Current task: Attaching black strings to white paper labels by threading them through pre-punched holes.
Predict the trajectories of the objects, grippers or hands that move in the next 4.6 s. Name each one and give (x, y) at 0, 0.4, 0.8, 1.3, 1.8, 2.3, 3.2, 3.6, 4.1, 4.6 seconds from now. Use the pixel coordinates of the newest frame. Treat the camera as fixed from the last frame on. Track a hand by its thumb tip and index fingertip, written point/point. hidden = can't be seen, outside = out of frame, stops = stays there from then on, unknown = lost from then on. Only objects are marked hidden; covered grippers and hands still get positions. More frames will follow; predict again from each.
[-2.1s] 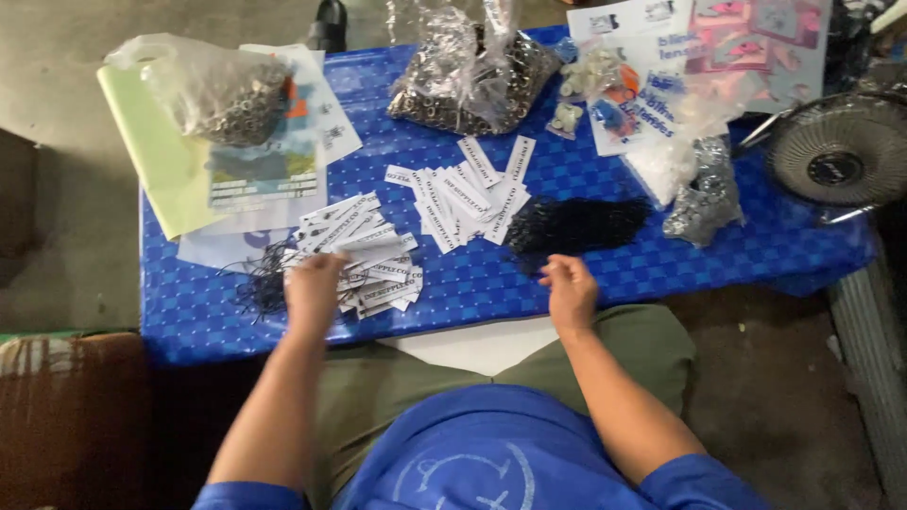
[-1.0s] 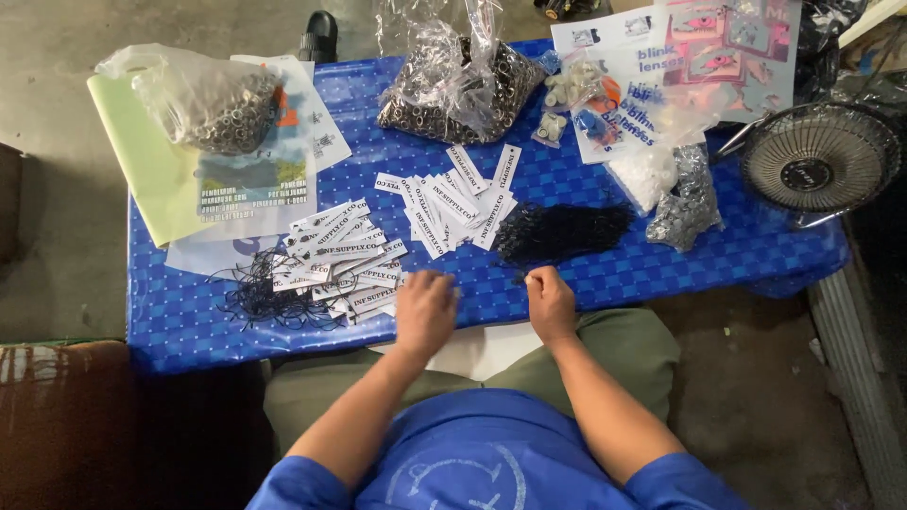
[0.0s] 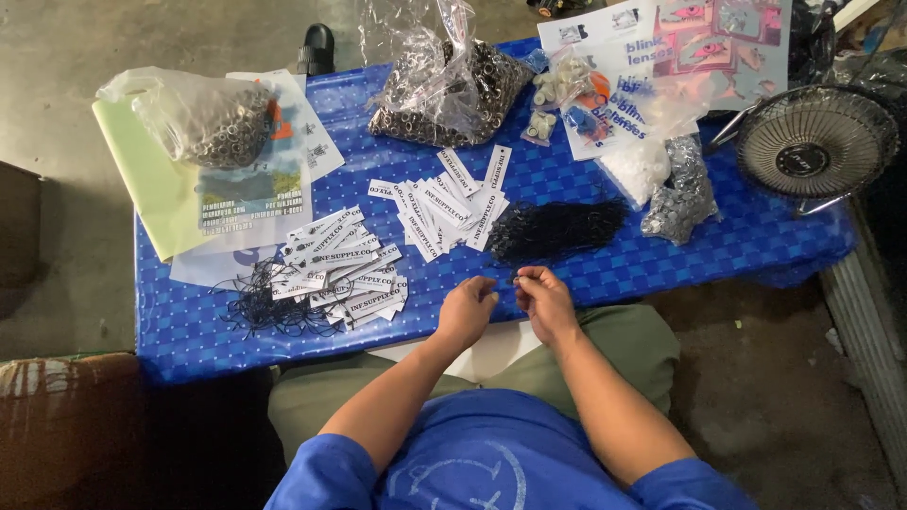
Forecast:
thin black string: (507, 285) (512, 284) (502, 289) (487, 304) (475, 324) (475, 313) (461, 326) (473, 326) (481, 305) (481, 301)
left hand: (492, 296)/(492, 285) (505, 287)/(506, 285) (498, 289)/(497, 290) (474, 312)/(474, 316) (475, 335)/(469, 337) (448, 326)/(454, 334) (453, 320)/(451, 324) (470, 340)/(464, 341) (456, 341)/(452, 345) (437, 345)/(434, 349)
right hand: (521, 280)/(520, 272) (521, 279)/(522, 270) (507, 280)/(498, 289) (508, 281)/(499, 296) (493, 296)/(485, 298) (503, 288)/(503, 289) (477, 300)/(469, 317) (488, 291)/(483, 292) (507, 280)/(503, 274) (521, 274)/(518, 267)

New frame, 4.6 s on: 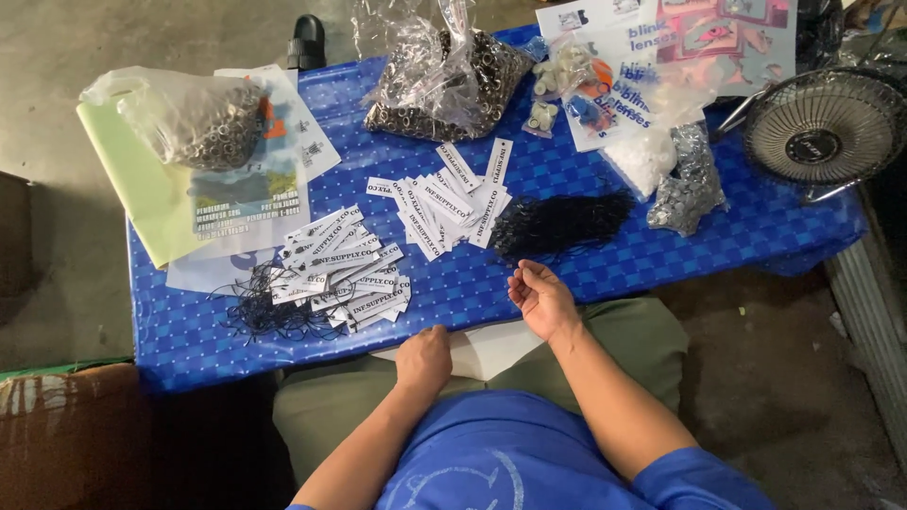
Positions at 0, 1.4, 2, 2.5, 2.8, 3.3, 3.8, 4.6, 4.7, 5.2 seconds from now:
white printed paper label: hidden hidden (428, 238) (466, 303) (479, 323) (475, 324) (470, 331) (471, 326) (440, 342) (436, 329)
thin black string: (485, 299) (495, 288) (493, 286) (473, 276) (466, 282) (466, 288) (465, 295) (448, 297) (431, 304) (431, 298)
left hand: (441, 345)/(438, 349) (424, 233)/(395, 208) (420, 231)/(412, 234) (464, 280)/(464, 270) (465, 293)/(461, 281) (465, 297)/(465, 294) (464, 302)/(468, 298) (435, 296)/(438, 298) (400, 288)/(407, 289) (416, 285)/(418, 290)
right hand: (524, 270)/(521, 264) (495, 286)/(489, 293) (490, 283)/(488, 296) (482, 275)/(480, 281) (473, 278)/(475, 286) (475, 283)/(479, 291) (471, 298)/(473, 301) (464, 312)/(461, 294) (465, 315)/(460, 290) (441, 331)/(453, 324)

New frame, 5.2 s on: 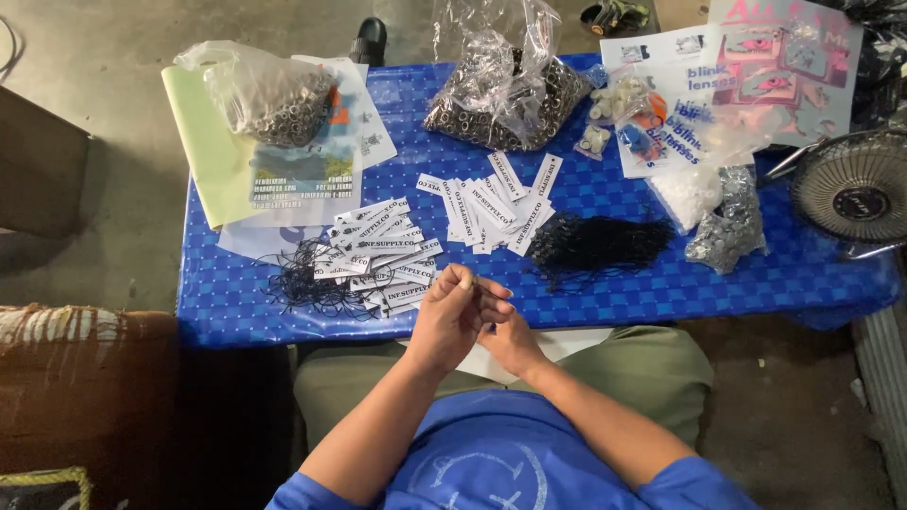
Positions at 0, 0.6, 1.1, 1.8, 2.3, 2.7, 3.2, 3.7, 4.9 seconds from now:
white printed paper label: (469, 327) (467, 311) (381, 264) stops
thin black string: (473, 295) (386, 303) (307, 276) hidden hidden hidden hidden hidden hidden
thin black string: hidden hidden hidden hidden hidden (524, 291) (516, 309) (518, 303) (507, 300)
left hand: (469, 277)/(470, 283) (318, 286)/(315, 290) (257, 282)/(255, 282) (466, 282)/(468, 263) (493, 327)/(500, 300) (508, 304)/(503, 292) (515, 327)/(504, 327) (482, 341)/(475, 343) (481, 253)/(464, 244)
right hand: (474, 330)/(485, 326) (472, 321)/(471, 307) (404, 275)/(419, 237) (566, 291)/(565, 288) (513, 302)/(520, 274) (540, 300)/(540, 282) (520, 306)/(514, 308) (566, 285)/(557, 284) (505, 300)/(502, 301)

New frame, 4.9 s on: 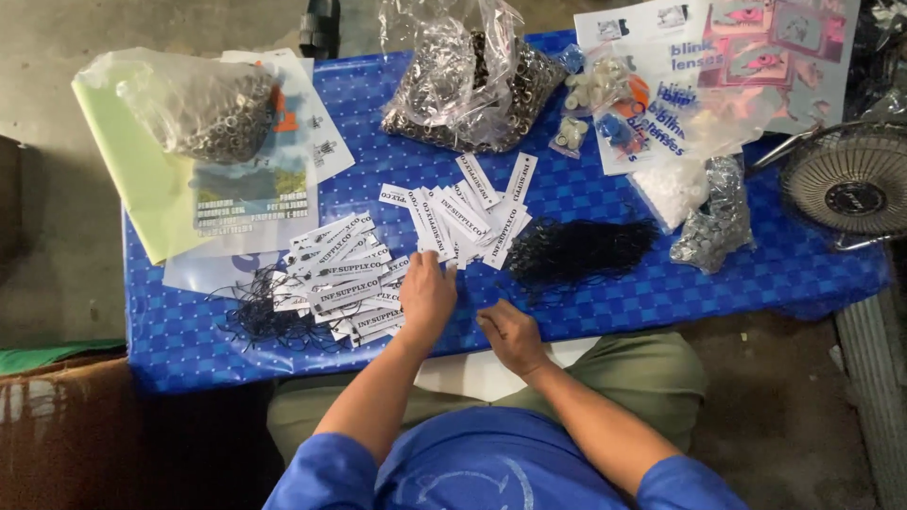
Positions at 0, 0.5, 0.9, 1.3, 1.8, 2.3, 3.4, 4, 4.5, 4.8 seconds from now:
white printed paper label: hidden hidden hidden hidden (468, 229) (454, 269) (454, 347) (469, 347) (476, 345) (479, 345)
thin black string: (482, 319) (480, 314) (481, 318) (484, 316) (481, 315) (495, 314) (497, 332) (489, 335) stops
left hand: (452, 268)/(434, 259) (455, 253)/(428, 253) (448, 245)/(430, 250) (461, 228)/(478, 211) (461, 226)/(461, 223) (446, 256)/(446, 256) (459, 340)/(465, 319) (470, 351)/(481, 326) (474, 352)/(484, 331) (473, 340)/(484, 331)
right hand: (481, 318)/(477, 319) (478, 311)/(476, 316) (477, 313)/(476, 316) (481, 314)/(476, 314) (481, 313)/(476, 313) (497, 317)/(493, 309) (500, 325)/(499, 328) (493, 343)/(493, 340) stops

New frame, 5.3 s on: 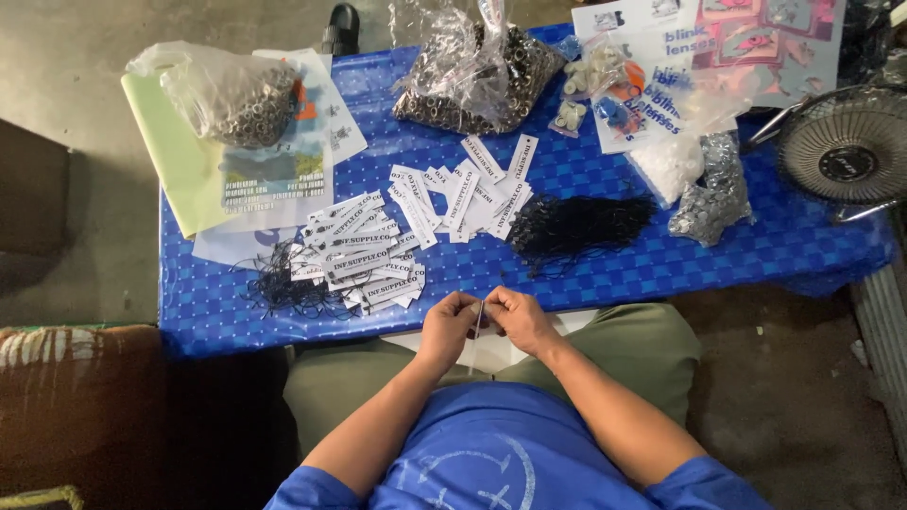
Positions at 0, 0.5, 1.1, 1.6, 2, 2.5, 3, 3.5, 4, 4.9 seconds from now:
white printed paper label: (478, 329) (482, 335) (486, 326) (497, 328) (496, 301) (484, 302) (485, 309) (402, 258) (344, 231) (344, 231)
thin black string: (482, 303) (478, 299) (470, 301) (457, 295) (461, 291) (474, 297) (469, 311) (342, 271) hidden hidden
left hand: (477, 309)/(482, 306) (470, 307)/(469, 305) (453, 301)/(458, 306) (401, 275)/(400, 283) (442, 289)/(439, 288) (481, 306)/(471, 271) (475, 315)/(476, 316) (383, 273)/(380, 276) (287, 268)/(285, 256) (478, 300)/(475, 282)
right hand: (486, 306)/(483, 312) (482, 304)/(479, 316) (481, 307)/(483, 294) (486, 313)/(486, 289) (481, 313)/(482, 284) (476, 313)/(474, 294) (479, 317)/(480, 296) (493, 304)/(496, 280) (573, 265)/(582, 254) (540, 279)/(537, 264)

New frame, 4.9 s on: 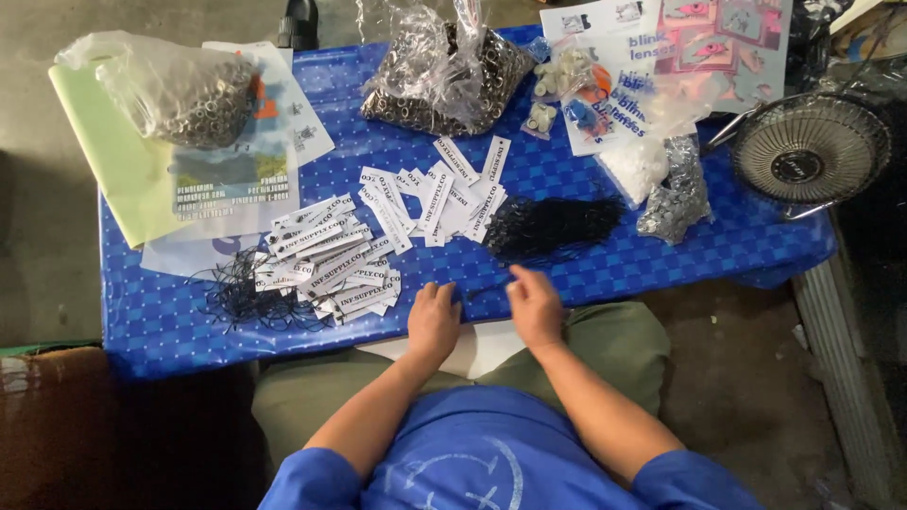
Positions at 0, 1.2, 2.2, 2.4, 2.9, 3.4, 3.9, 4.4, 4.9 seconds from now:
white printed paper label: (435, 203) (435, 203) (435, 203) (435, 203) (444, 205) (464, 272) (457, 309) (446, 332) (456, 327)
thin black string: hidden (488, 299) (464, 312) (477, 320) (486, 320) (487, 325) (477, 328) (467, 311) (461, 319)
left hand: (454, 306)/(451, 288) (470, 329)/(465, 327) (440, 274)/(431, 270) (434, 239)/(425, 224) (439, 225)/(427, 225) (430, 275)/(438, 266) (452, 301)/(444, 275) (452, 306)/(458, 300) (454, 319)/(464, 317)
right hand: (516, 283)/(512, 269) (519, 279)/(512, 280) (467, 296)/(466, 302) (477, 288)/(473, 292) (491, 278)/(486, 286) (493, 283)/(494, 288) (474, 309)/(468, 316) (472, 310)/(469, 313) (468, 321)/(468, 324)

